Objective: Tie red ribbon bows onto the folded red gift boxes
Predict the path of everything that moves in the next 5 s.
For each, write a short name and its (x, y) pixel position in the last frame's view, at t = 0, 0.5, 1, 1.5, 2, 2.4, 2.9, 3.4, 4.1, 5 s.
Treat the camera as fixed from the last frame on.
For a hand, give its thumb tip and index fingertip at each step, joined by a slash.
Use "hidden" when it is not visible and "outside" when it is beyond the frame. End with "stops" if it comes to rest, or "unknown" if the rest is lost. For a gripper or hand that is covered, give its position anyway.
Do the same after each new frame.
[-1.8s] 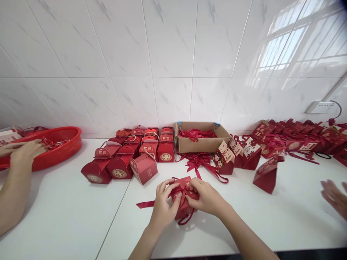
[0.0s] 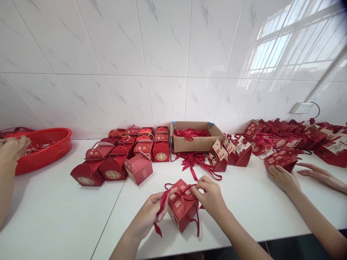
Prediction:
red gift box with cord handles: (182, 205) (191, 219) (196, 228) (173, 215) (172, 216) (172, 212) (181, 212) (282, 181) stops
red satin ribbon: (181, 193) (192, 202) (198, 210) (174, 208) (173, 209) (173, 204) (181, 205) (286, 173) stops
red gift box with cream label: (139, 168) (139, 168) (139, 168) (139, 168) (139, 168) (139, 168) (139, 168) (139, 168) (140, 169) (159, 194)
left hand: (170, 196)/(178, 201) (174, 205)/(185, 204) (175, 202)/(181, 209) (158, 197)/(160, 198) (161, 195)/(160, 205) (159, 194)/(159, 201) (168, 216)/(171, 208) (171, 218)/(174, 212) (138, 166)/(124, 159) (151, 187)/(157, 174)
right hand: (194, 186)/(195, 195) (183, 207)/(182, 209) (185, 211)/(183, 212) (195, 208)/(199, 210) (197, 212)/(198, 214) (196, 210)/(198, 213) (186, 236)/(193, 191) (240, 203)/(257, 196) (229, 207)/(225, 198) (203, 202)/(193, 197)

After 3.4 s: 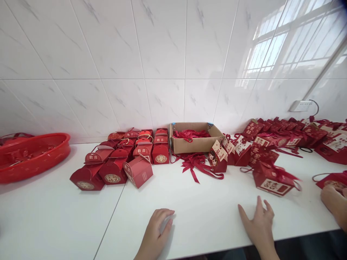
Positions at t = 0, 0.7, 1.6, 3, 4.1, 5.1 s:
red gift box with cream label: (139, 171) (139, 172) (158, 196) (165, 199) (174, 199) (173, 203)
red satin ribbon: hidden hidden hidden (214, 177) (194, 196) (183, 193)
left hand: (171, 220)/(174, 214) (137, 168)/(124, 162) (151, 190)/(157, 176) (159, 197)/(156, 182) (173, 196)/(175, 189) (167, 182)/(168, 183)
right hand: (241, 203)/(258, 196) (230, 208)/(226, 199) (204, 203)/(194, 198) (219, 178)/(219, 177) (191, 194)/(190, 197) (180, 184)/(177, 183)

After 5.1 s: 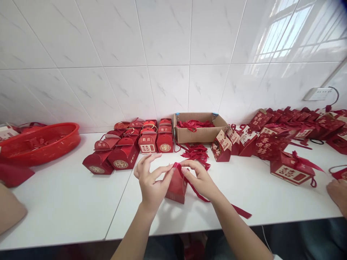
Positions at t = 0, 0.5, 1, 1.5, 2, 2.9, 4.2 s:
red gift box with cream label: (176, 185) (177, 186) (177, 188) (176, 188) (176, 189) (181, 191) (181, 191)
red satin ribbon: (185, 177) (183, 178) (177, 173) (176, 173) (174, 173) (179, 181) (180, 178)
left hand: (171, 167)/(172, 168) (169, 173)/(167, 169) (167, 172)/(169, 166) (167, 172)/(169, 166) (167, 172)/(169, 166) (153, 181)/(151, 186) (145, 172)/(145, 172)
right hand: (183, 169)/(180, 168) (181, 168)/(182, 174) (176, 172)/(175, 178) (176, 172)/(175, 178) (174, 171)/(173, 178) (201, 173)/(201, 182) (214, 168)/(213, 165)

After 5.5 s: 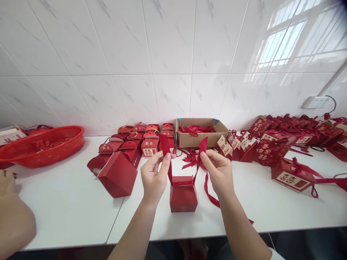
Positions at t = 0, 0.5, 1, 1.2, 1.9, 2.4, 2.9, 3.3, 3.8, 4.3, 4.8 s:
red satin ribbon: (183, 182) (184, 183) (183, 159) (184, 160) (184, 162) (183, 185) stops
left hand: (169, 155)/(172, 150) (172, 159)/(176, 155) (178, 161)/(184, 160) (183, 163)/(187, 165) (175, 164)/(182, 166) (140, 197)/(143, 197) (172, 183)/(171, 180) (175, 184)/(169, 190) (178, 186)/(174, 187) (167, 189)/(161, 195) (174, 182)/(171, 182)
right hand: (202, 154)/(198, 157) (203, 150)/(198, 152) (190, 153)/(185, 151) (186, 162)/(180, 161) (196, 165)/(185, 165) (224, 194)/(220, 190) (194, 184)/(196, 184) (194, 185)/(201, 195) (192, 186)/(200, 193) (200, 185)/(208, 194) (200, 184)/(197, 185)

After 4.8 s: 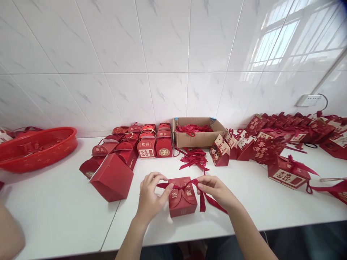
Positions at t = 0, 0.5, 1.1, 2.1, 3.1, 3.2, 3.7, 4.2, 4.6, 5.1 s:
red gift box with cream label: (182, 198) (183, 200) (182, 199) (181, 200) (181, 199) (182, 199) (182, 199) (180, 205) (179, 206) (177, 208)
red satin ribbon: (181, 188) (184, 186) (179, 185) (184, 181) (182, 183) (182, 183) (181, 185) (184, 192) (181, 196) (179, 196)
left hand: (171, 185)/(168, 184) (185, 179)/(185, 181) unknown
right hand: (198, 185)/(195, 187) (185, 184)/(182, 184) (182, 185)/(180, 191) (183, 185)/(186, 197) (186, 187)/(181, 184) (187, 186)/(182, 186) (183, 185)/(179, 191) (191, 187)/(187, 185) (188, 195)/(187, 188) (184, 191)/(180, 190)

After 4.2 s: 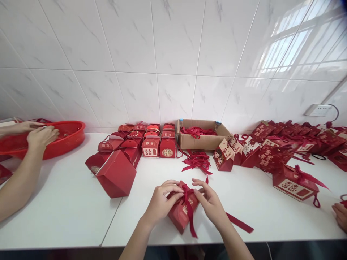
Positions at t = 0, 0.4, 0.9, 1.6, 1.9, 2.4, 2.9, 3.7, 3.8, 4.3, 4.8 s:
red satin ribbon: (187, 194) (184, 197) (183, 197) (179, 197) (179, 197) (177, 192) (178, 191) (177, 192) (177, 191) (176, 191) (181, 190)
left hand: (182, 193)/(185, 193) (180, 192)/(184, 196) (182, 194)/(185, 196) (176, 194)/(177, 195) (173, 195)/(178, 195) (171, 190)/(175, 189) (172, 190)/(175, 189) (173, 192)/(175, 192) (173, 192)/(175, 192) (175, 190)/(174, 191) (181, 187)/(174, 189)
right hand: (194, 189)/(190, 187) (191, 197)/(190, 190) (187, 192)/(184, 191) (190, 198)/(175, 199) (189, 196)/(175, 200) (189, 198)/(174, 200) (190, 195)/(179, 194) (191, 194)/(177, 193) (191, 194)/(177, 193) (191, 197)/(175, 195) (188, 184)/(188, 183)

